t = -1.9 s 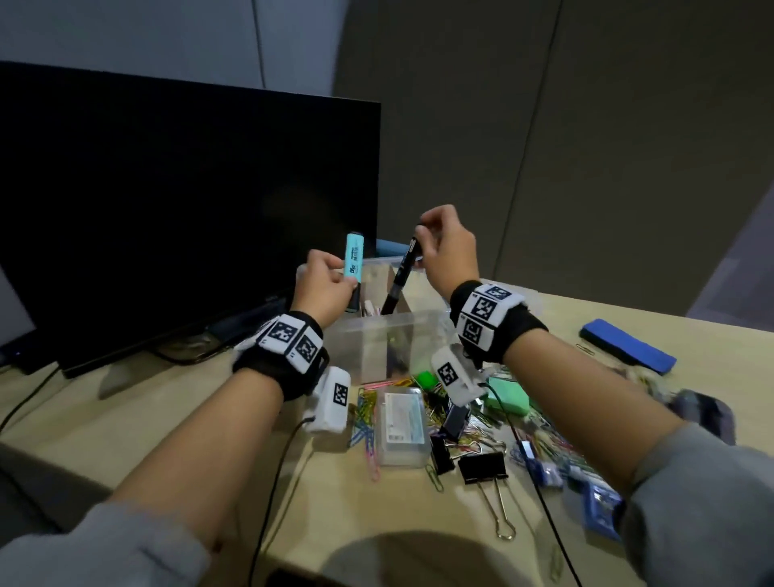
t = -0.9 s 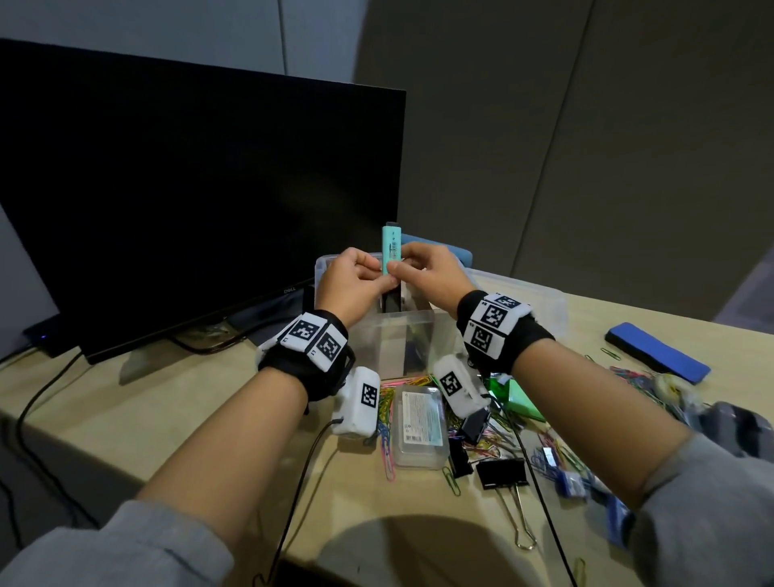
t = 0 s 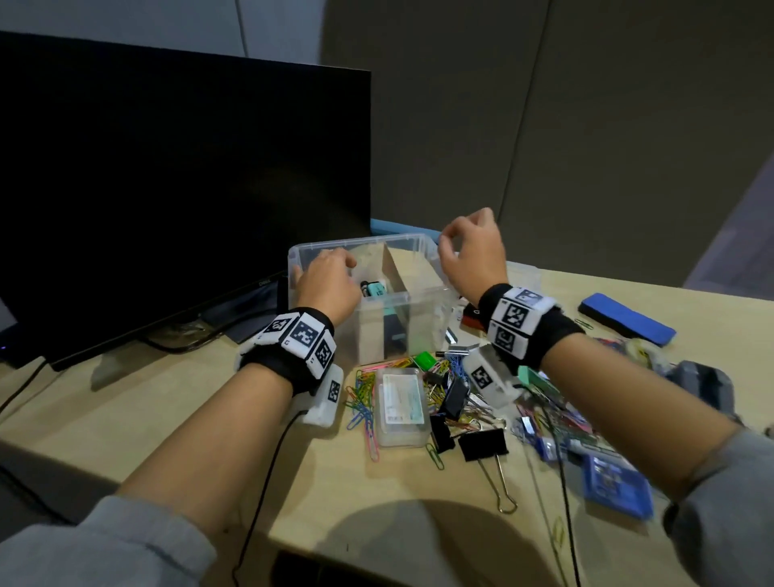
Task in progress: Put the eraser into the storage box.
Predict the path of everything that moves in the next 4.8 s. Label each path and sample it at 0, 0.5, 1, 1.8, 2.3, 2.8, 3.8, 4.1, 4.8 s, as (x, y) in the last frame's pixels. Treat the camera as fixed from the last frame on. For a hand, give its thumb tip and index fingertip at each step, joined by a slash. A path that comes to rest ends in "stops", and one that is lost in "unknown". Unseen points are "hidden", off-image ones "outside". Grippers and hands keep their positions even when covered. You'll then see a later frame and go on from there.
red and black board eraser: (472, 318) (472, 318) (472, 318) (472, 318) (495, 317) (523, 312) (360, 267) (391, 268) (391, 265)
clear storage box with dividers: (373, 300) (373, 300) (373, 300) (373, 300) (373, 300) (373, 300) (395, 306) (418, 304) (400, 313)
cluster of multicolored paper clips: hidden hidden (504, 313) (504, 313) (505, 308) (507, 303) (357, 259) (389, 262) (392, 262)
left hand: (346, 273)/(352, 255) (505, 321)/(509, 299) (510, 399)/(530, 371) (501, 392)/(519, 362) (494, 404)/(515, 365) (499, 331)/(484, 279) (353, 286)/(340, 245) (382, 290)/(371, 247) (402, 289)/(393, 251)
right hand: (443, 234)/(445, 239) (562, 332)/(552, 322) (610, 341)/(584, 320) (547, 314)/(537, 313) (504, 342)/(478, 300) (536, 331)/(497, 288) (466, 291)/(453, 282) (496, 284)/(478, 281) (412, 254)/(386, 237)

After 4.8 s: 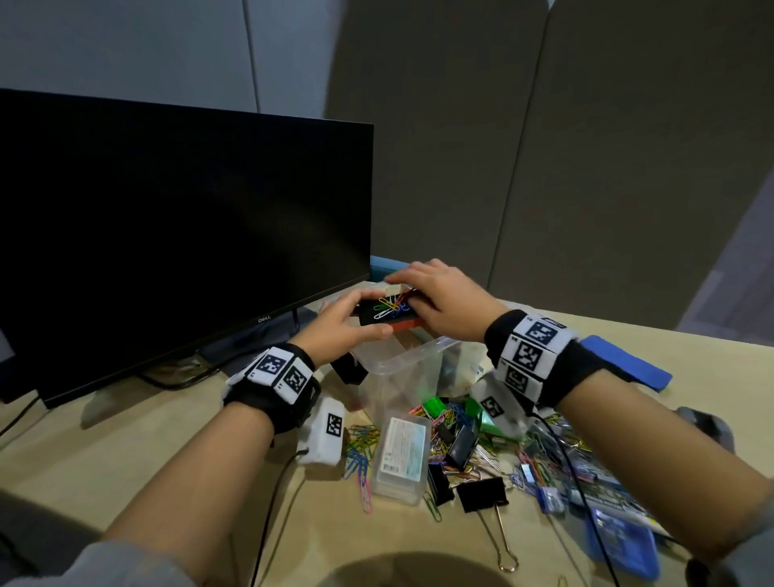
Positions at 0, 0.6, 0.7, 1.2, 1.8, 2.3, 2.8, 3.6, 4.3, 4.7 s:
red and black board eraser: (391, 311) (368, 315) (363, 309) (360, 302) (361, 310) stops
cluster of multicolored paper clips: (391, 304) (364, 306) (359, 301) (360, 295) (361, 304) (361, 303) (363, 313) (370, 303) (375, 309) (377, 309)
left hand: (401, 331)/(392, 294) (361, 327)/(356, 292) (359, 321)/(347, 285) (358, 313)/(344, 282) (362, 320)/(350, 286) (364, 322)/(348, 286) (370, 327)/(356, 292) (362, 320)/(341, 284) (370, 324)/(352, 289) (368, 323)/(352, 287)
right hand: (411, 297)/(386, 280) (382, 302)/(372, 299) (388, 293)/(379, 289) (379, 333)/(383, 329) (382, 303)/(381, 307) (397, 298)/(381, 286) (370, 321)/(349, 304) (393, 305)/(381, 302) (374, 318)/(360, 303) (375, 312)/(376, 312)

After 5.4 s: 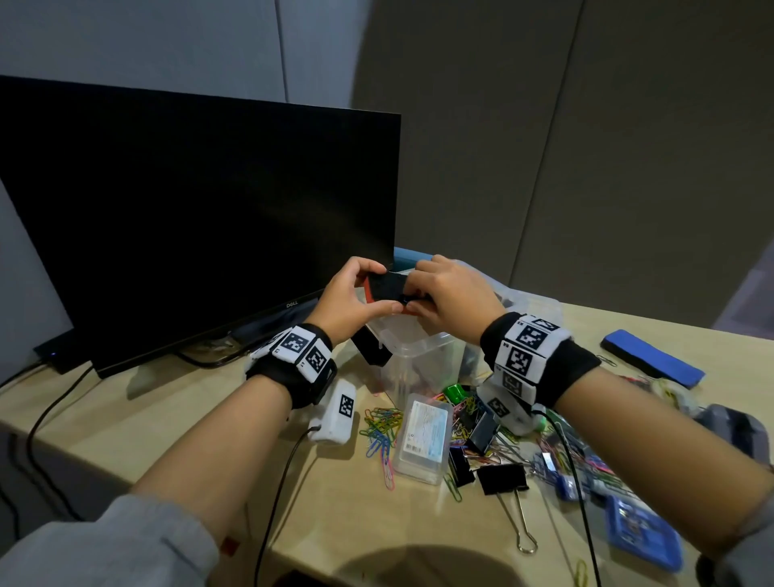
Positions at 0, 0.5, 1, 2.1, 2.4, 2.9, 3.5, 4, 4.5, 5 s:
red and black board eraser: (392, 289) (396, 275) (456, 260) (515, 284) (497, 310) (491, 332) (487, 323) (484, 316) hidden hidden
clear storage box with dividers: (426, 341) (426, 341) (426, 341) (451, 330) (448, 330) (442, 327) stops
left hand: (399, 307)/(383, 271) (393, 286)/(371, 256) (427, 251)/(419, 258) (435, 327)/(449, 319) (436, 328)/(449, 320) (435, 327)/(447, 317) (440, 323)/(453, 315) (441, 327)/(457, 306) (421, 335)/(432, 322) (374, 434)/(374, 406)
right hand: (406, 300)/(404, 291) (413, 310)/(408, 314) (469, 270)/(469, 239) (537, 275)/(532, 247) (507, 293)/(496, 274) (504, 308)/(481, 308) (494, 321)/(482, 309) (504, 318)/(492, 303) (488, 319)/(477, 295) (450, 445)/(382, 407)

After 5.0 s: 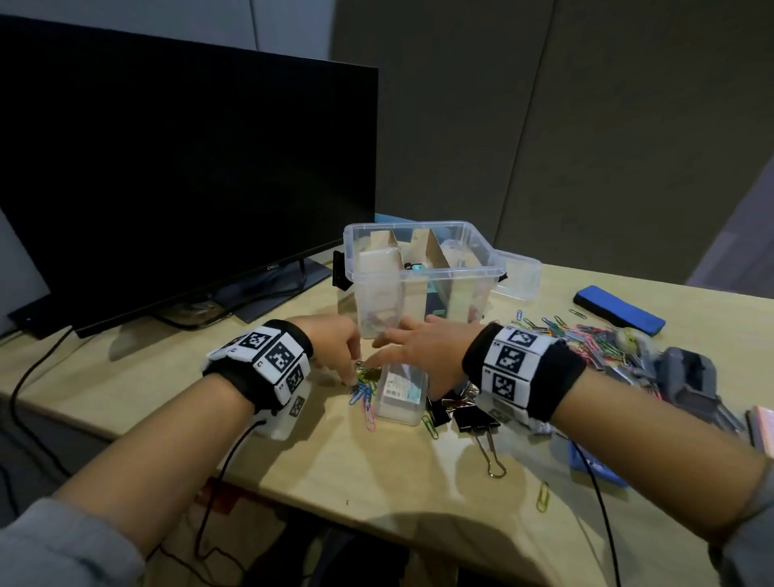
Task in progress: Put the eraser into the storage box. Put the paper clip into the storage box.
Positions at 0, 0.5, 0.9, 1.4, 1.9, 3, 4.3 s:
small clear plastic case with label: (402, 393) (449, 352) (543, 333) (557, 334) (576, 335) stops
bunch of yellow and green paper clips: hidden hidden hidden hidden (386, 363) (371, 228) hidden
left hand: (356, 382)/(356, 358) (405, 370)/(391, 338) (357, 410)/(365, 348) (369, 421)/(370, 359) (379, 377)/(377, 357) (383, 229)/(376, 217) (377, 408)/(379, 367)
right hand: (428, 389)/(363, 358) (458, 370)/(454, 332) (549, 352)/(558, 325) (453, 358)/(464, 328) (396, 384)/(386, 348) (397, 224)/(391, 229) (408, 259)/(407, 255)

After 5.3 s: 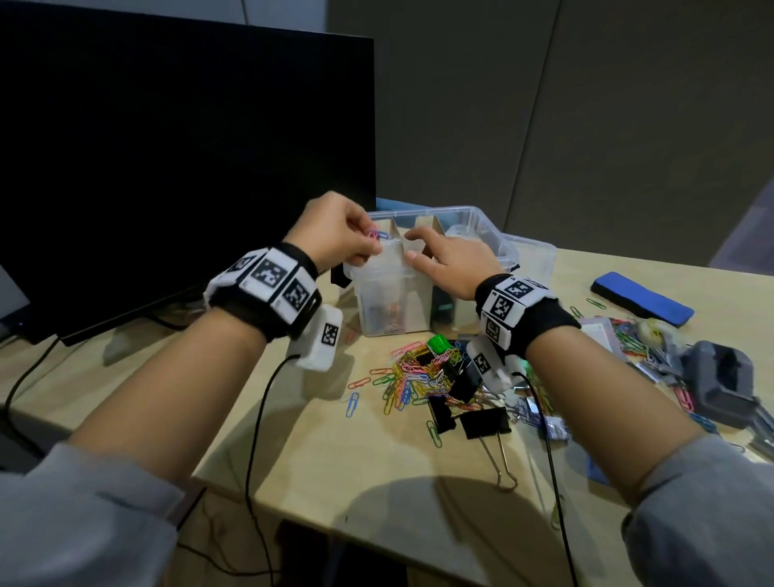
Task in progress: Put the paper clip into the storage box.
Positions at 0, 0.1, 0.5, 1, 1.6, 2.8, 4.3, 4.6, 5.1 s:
bunch of red and pink paper clips: hidden hidden hidden hidden (409, 361) (368, 238) hidden hidden hidden
small bunch of colored paper clips: hidden hidden hidden hidden hidden hidden hidden (404, 357) (367, 245)
left hand: (383, 245)/(379, 239) (381, 243)/(379, 240) (389, 250)/(383, 238) (414, 405)/(406, 354) (414, 369)/(412, 347) (377, 218)/(378, 214) (408, 382)/(406, 361) (400, 358)/(400, 347) (371, 245)/(367, 240)
right hand: (408, 247)/(409, 232) (407, 247)/(409, 233) (407, 249)/(412, 236) (408, 248)/(415, 245) (408, 247)/(417, 247) (407, 248)/(417, 253) (408, 249)/(424, 266) stops

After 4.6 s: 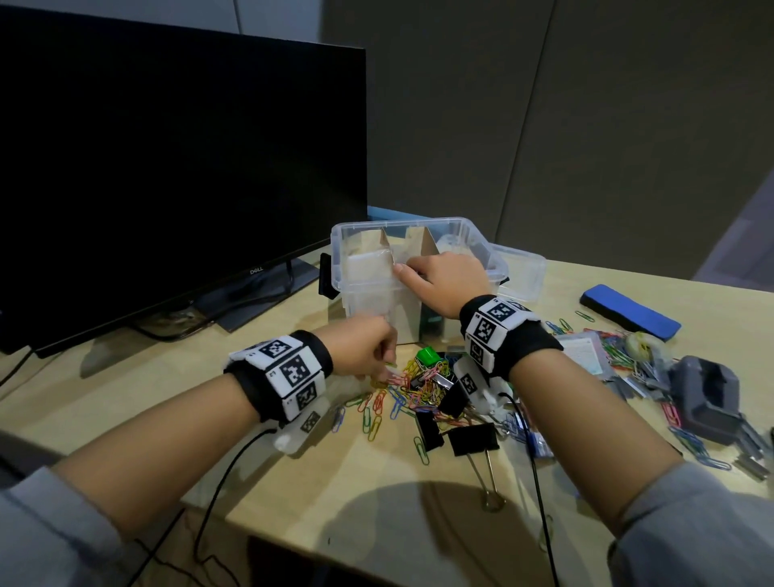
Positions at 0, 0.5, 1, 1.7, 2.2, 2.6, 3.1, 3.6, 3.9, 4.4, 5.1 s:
small bunch of colored paper clips: (392, 370) (354, 258) hidden hidden hidden hidden hidden hidden hidden hidden hidden
bunch of green and blue paper clips: hidden hidden hidden (368, 416) (368, 416) (368, 416) (379, 415) (363, 410) (360, 308) (361, 271) hidden
left hand: (387, 372)/(388, 361) (359, 258)/(355, 252) (379, 266)/(381, 254) (349, 444)/(331, 414) (352, 363)/(343, 339) (349, 398)/(372, 363) (391, 430)/(394, 380) (378, 385)/(379, 381) (376, 295)/(372, 288) (378, 263)/(377, 257) (402, 420)/(384, 373)

